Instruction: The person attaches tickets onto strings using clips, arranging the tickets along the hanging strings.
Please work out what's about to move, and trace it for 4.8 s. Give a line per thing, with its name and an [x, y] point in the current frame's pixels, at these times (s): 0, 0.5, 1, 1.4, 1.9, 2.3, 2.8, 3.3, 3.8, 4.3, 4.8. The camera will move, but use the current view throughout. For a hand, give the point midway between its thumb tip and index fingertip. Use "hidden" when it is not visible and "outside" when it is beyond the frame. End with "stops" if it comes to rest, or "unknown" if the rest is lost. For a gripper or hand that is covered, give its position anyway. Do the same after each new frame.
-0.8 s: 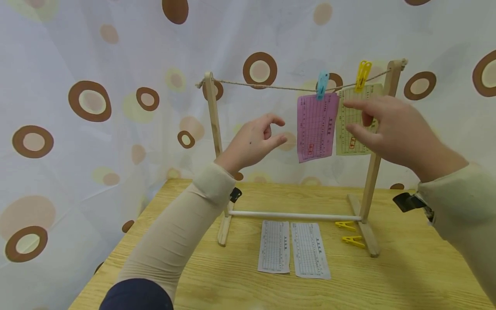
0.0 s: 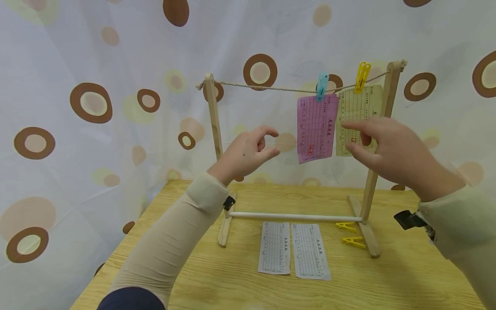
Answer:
left hand: [284, 144] [279, 154] [275, 161] [277, 169] [277, 180] [277, 190] [276, 200] [276, 210] [275, 216] [276, 220] [274, 224]
right hand: [346, 139] [345, 152] [345, 165] [343, 177] [342, 189] [344, 197] [347, 203] [348, 212] [348, 219] [353, 228] [357, 232]

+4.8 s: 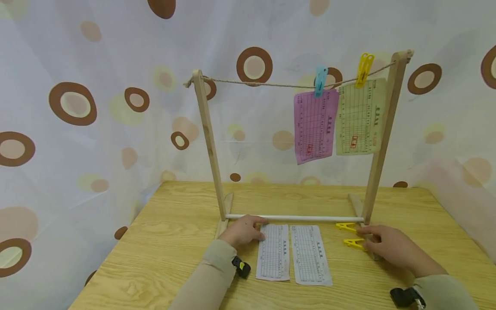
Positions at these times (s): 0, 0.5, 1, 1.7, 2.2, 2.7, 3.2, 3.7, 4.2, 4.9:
yellow clothespin: [355, 244] [355, 244] [354, 244] [354, 244] [353, 239] [352, 235] [352, 234] [349, 231] [347, 224] [342, 217]
right hand: [358, 234] [359, 240] [360, 241] [359, 241] [357, 236] [353, 231] [351, 228] [349, 227] [349, 221] [345, 212]

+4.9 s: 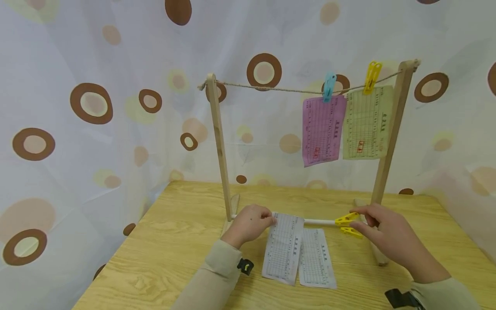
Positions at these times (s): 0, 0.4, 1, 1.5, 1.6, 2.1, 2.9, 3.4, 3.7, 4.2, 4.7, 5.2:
white paper ticket: [284, 248] [285, 245] [282, 239] [280, 234] [279, 232] [280, 226] [280, 214] [281, 208] [279, 203] [277, 189] [275, 181] [272, 173]
yellow clothespin: [347, 220] [349, 216] [348, 211] [349, 205] [349, 204] [349, 196] [350, 179] [347, 169] [345, 160] [340, 146] [331, 135] [326, 119]
left hand: [279, 221] [280, 219] [277, 215] [276, 211] [275, 210] [275, 205] [275, 193] [275, 187] [274, 182] [269, 170] [270, 158] [267, 151]
right hand: [351, 215] [354, 212] [354, 207] [356, 202] [356, 201] [355, 194] [358, 178] [354, 169] [354, 161] [350, 148] [341, 135] [338, 117]

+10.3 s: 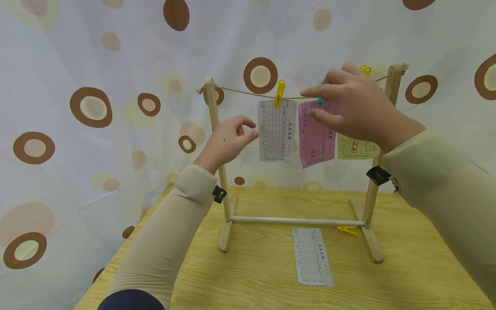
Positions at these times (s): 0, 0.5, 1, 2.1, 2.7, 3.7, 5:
left hand: [262, 131] [262, 139] [269, 156] [286, 188] [292, 205] [302, 229] [300, 241]
right hand: [310, 107] [322, 123] [330, 142] [332, 189] [347, 208] [352, 221] [351, 232]

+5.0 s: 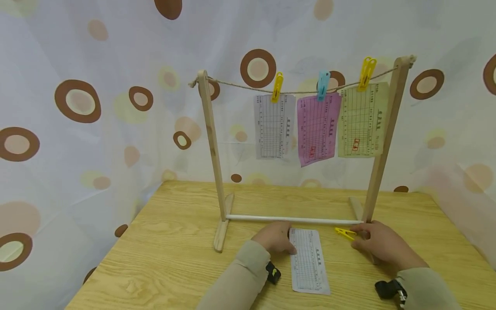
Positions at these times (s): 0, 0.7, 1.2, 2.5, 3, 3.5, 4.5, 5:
white paper ticket: [309, 261] [309, 258] [311, 247] [288, 226] [282, 221] [272, 213] [252, 189] [239, 166]
yellow clothespin: [346, 233] [349, 233] [347, 222] [338, 201] [336, 193] [331, 184] [311, 153] [289, 130]
left hand: [298, 242] [296, 235] [297, 225] [281, 207] [273, 202] [264, 195] [245, 173] [235, 150]
right hand: [351, 232] [355, 231] [351, 219] [345, 201] [345, 192] [340, 183] [323, 152] [306, 128]

